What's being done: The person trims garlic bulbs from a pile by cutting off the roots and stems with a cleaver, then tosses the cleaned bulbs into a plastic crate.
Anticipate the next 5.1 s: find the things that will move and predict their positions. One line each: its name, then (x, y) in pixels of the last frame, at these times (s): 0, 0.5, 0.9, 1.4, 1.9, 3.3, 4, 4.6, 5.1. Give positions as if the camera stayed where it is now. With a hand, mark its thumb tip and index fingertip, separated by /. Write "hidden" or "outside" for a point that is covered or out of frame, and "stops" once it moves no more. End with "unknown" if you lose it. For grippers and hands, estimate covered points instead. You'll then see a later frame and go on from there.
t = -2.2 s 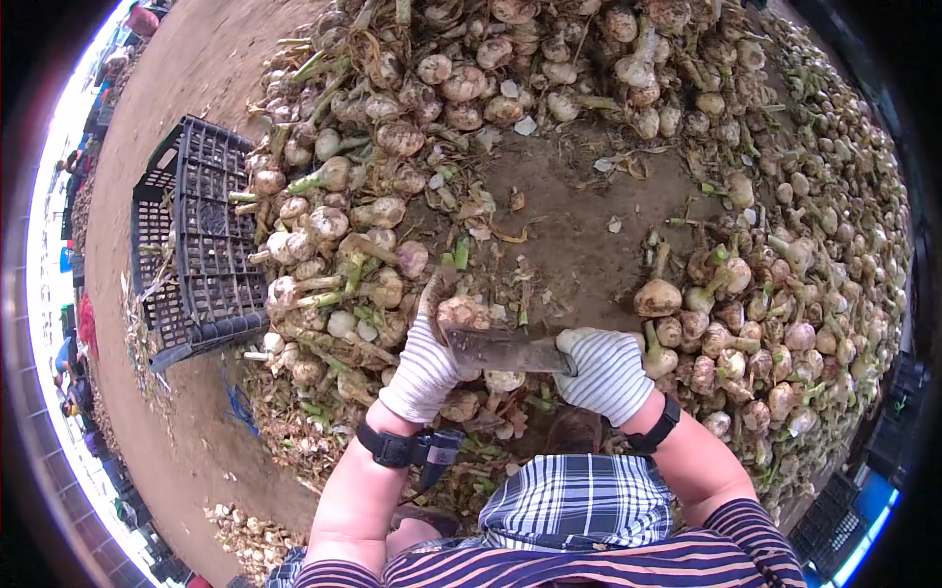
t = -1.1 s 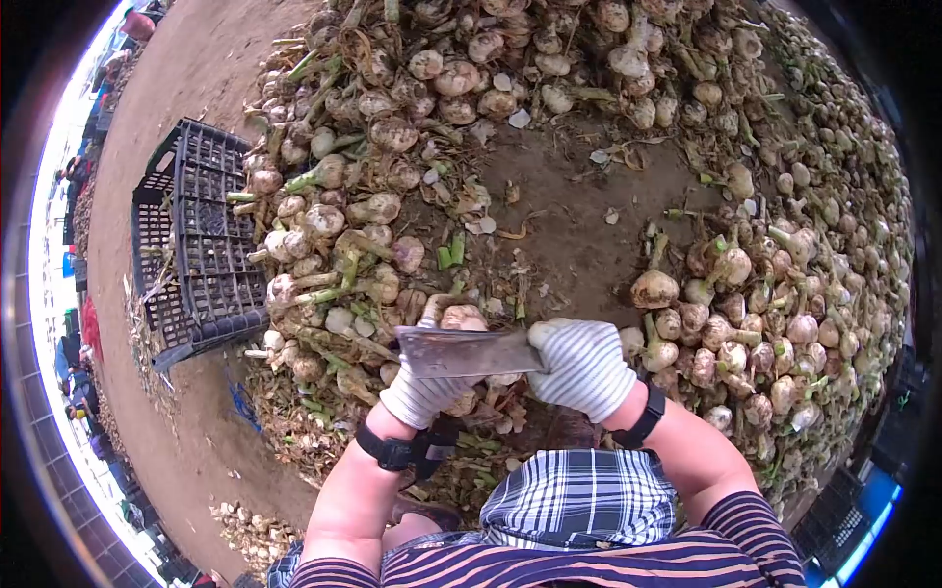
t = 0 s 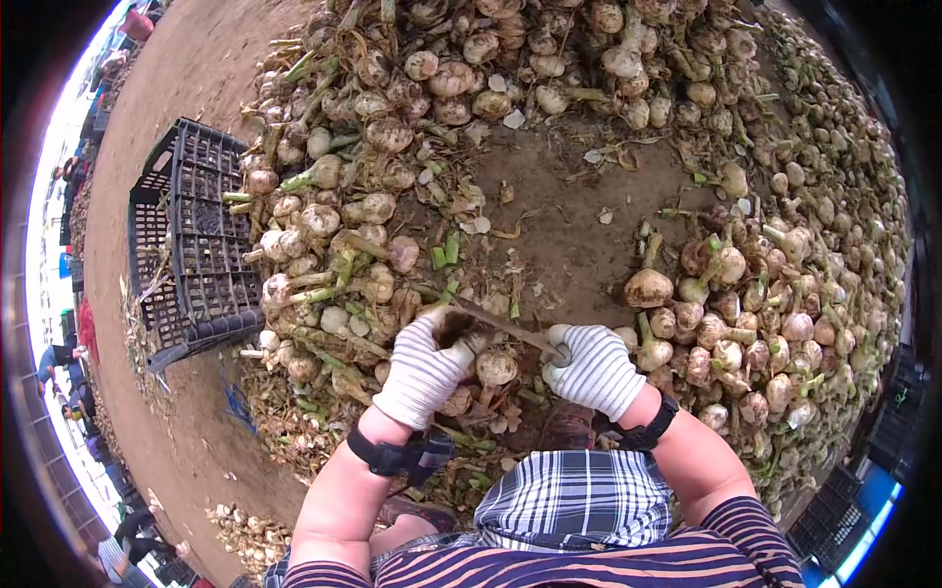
steel cleaver: (497, 322) (564, 302) (521, 310) (472, 354) (541, 283) (559, 312) (542, 285) (506, 280) (591, 283)
garlic bulb: (403, 253) (428, 263) (450, 273) (475, 316) (412, 298) hidden hidden hidden hidden
large garlic bulb: hidden hidden hidden hidden hidden (450, 291) (439, 345) (433, 317) hidden
left hand: (481, 344)/(481, 328) (501, 264)/(477, 191) (466, 305)/(438, 263) (501, 338)/(500, 326) (456, 339)/(417, 270) (462, 317)/(449, 273) (479, 385)/(433, 299) (427, 329)/(440, 302) (553, 368)/(533, 286)
right hand: (549, 365)/(556, 352) (571, 358)/(571, 345) (569, 338)/(579, 331) (529, 363)/(541, 351) (556, 346)/(558, 341) (572, 347)/(574, 340) (574, 327)/(582, 317) (528, 342)/(529, 342) (574, 345)/(577, 334)

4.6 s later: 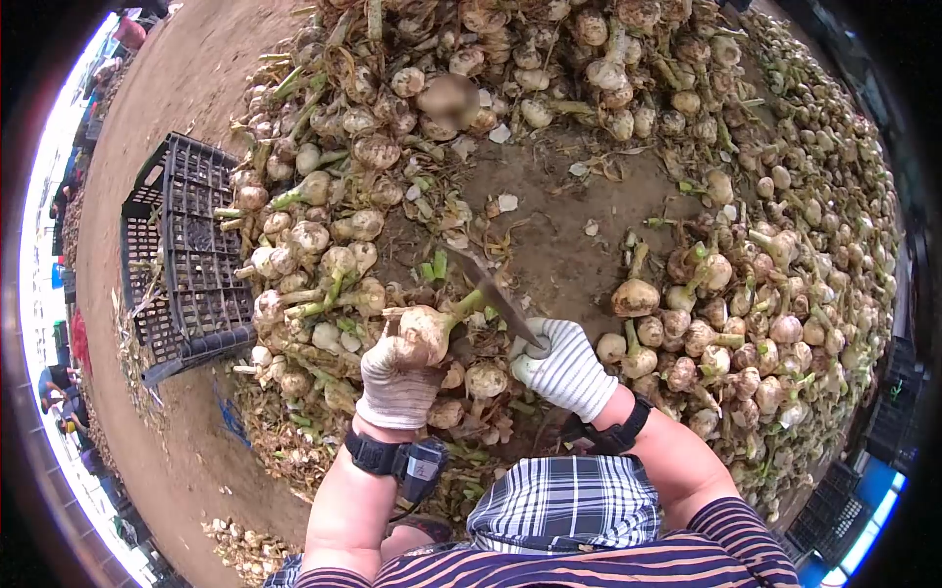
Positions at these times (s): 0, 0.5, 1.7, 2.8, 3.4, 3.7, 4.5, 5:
steel cleaver: (493, 295) (578, 295) (457, 384) hidden (580, 286) (557, 280) (499, 347) (511, 305)
garlic bulb: (486, 381) hidden (454, 348) (560, 306) hidden hidden hidden hidden
garlic bulb: (367, 225) (367, 225) (367, 225) (367, 225) (380, 217) (402, 290) (450, 364) (398, 297)
left hand: (416, 346)/(428, 319) (541, 380)/(520, 300) (473, 361)/(477, 342) (574, 374)/(583, 274) (389, 236)/(355, 201) (384, 273)/(413, 268) (475, 369)/(467, 335) (413, 310)/(404, 282)
right hand: (516, 356)/(517, 355) (562, 356)/(565, 345) (520, 379)/(526, 365) (524, 399)/(528, 397) (570, 352)/(575, 345) (562, 349)/(564, 344) (542, 349)/(548, 341) (527, 371)/(526, 366)

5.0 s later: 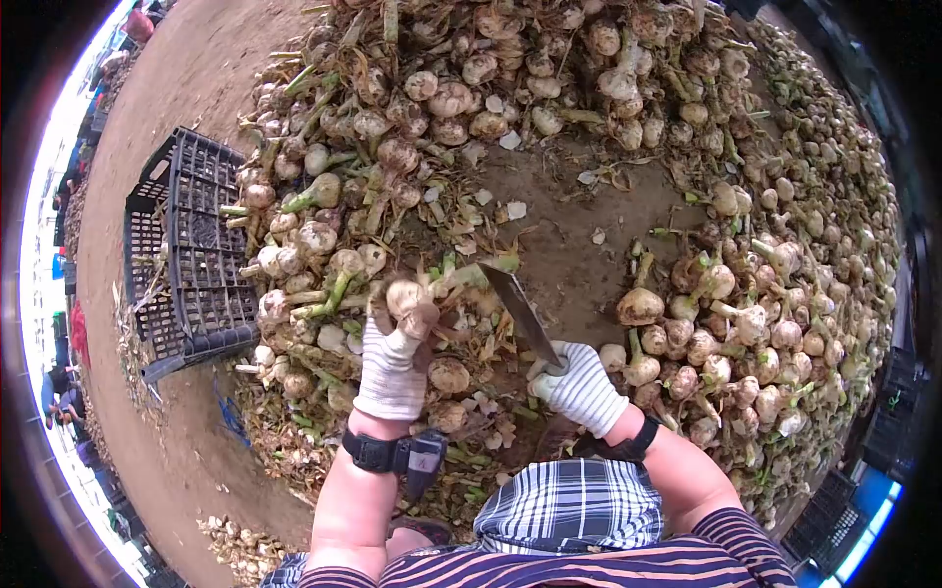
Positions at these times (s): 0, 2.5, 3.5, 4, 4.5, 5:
steel cleaver: (520, 312) (521, 333) (543, 312) (552, 303) (473, 361) (536, 306)
garlic bulb with green stem: hidden (442, 444) (436, 314) hidden hidden hidden
garlic bulb: hidden (385, 271) (385, 271) (411, 271) (474, 325) (432, 318)
left hand: (426, 315)/(415, 287) (495, 437)/(462, 389) (471, 327)/(459, 286) (417, 288)/(393, 255) (489, 340)/(491, 307) (470, 345)/(426, 278)
right hand: (534, 377)/(533, 372) (564, 365)/(575, 355) (555, 386)/(559, 378) (563, 350)/(564, 346) (539, 372)/(548, 360) (565, 342)/(576, 343)

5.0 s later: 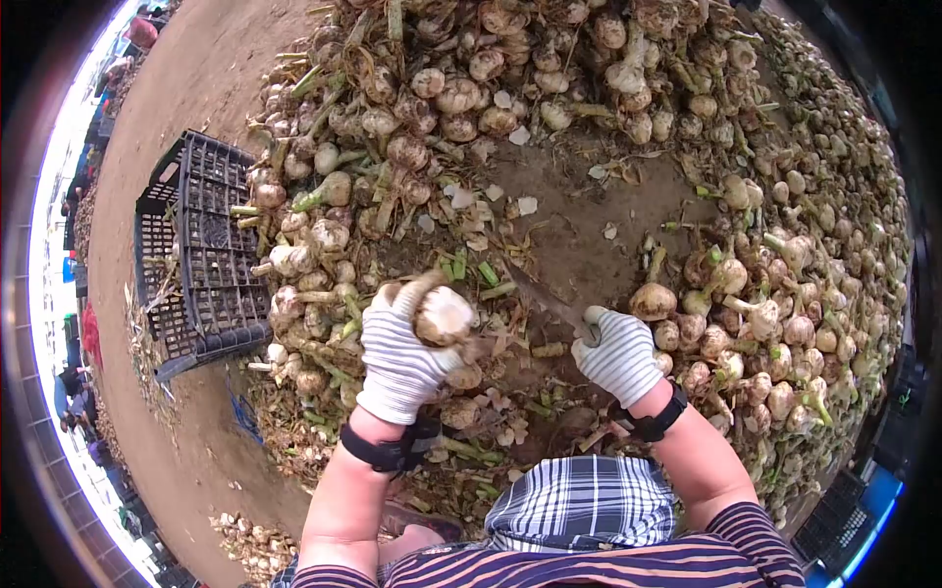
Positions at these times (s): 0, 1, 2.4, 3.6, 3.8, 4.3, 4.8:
steel cleaver: (548, 301) hidden (472, 384) hidden hidden (515, 347) (456, 391)
garlic bulb: (443, 315) (815, 408) hidden hidden hidden hidden hidden
garlic bulb with green stem: hidden hidden (458, 350) (372, 311) (753, 387) hidden hidden
garlic bulb: hidden hidden hidden hidden hidden (454, 327) (470, 349)
left hand: (481, 341)/(436, 275) (571, 331)/(542, 245) (497, 380)/(485, 352) (429, 318)/(423, 283) (538, 334)/(534, 272) (478, 345)/(460, 317) (468, 355)/(477, 335)
right hand: (577, 338)/(588, 338) (561, 360)/(562, 345) (527, 385)/(535, 366) (576, 375)/(583, 364) (545, 355)/(550, 344) (572, 371)/(580, 362) (526, 394)/(531, 377)

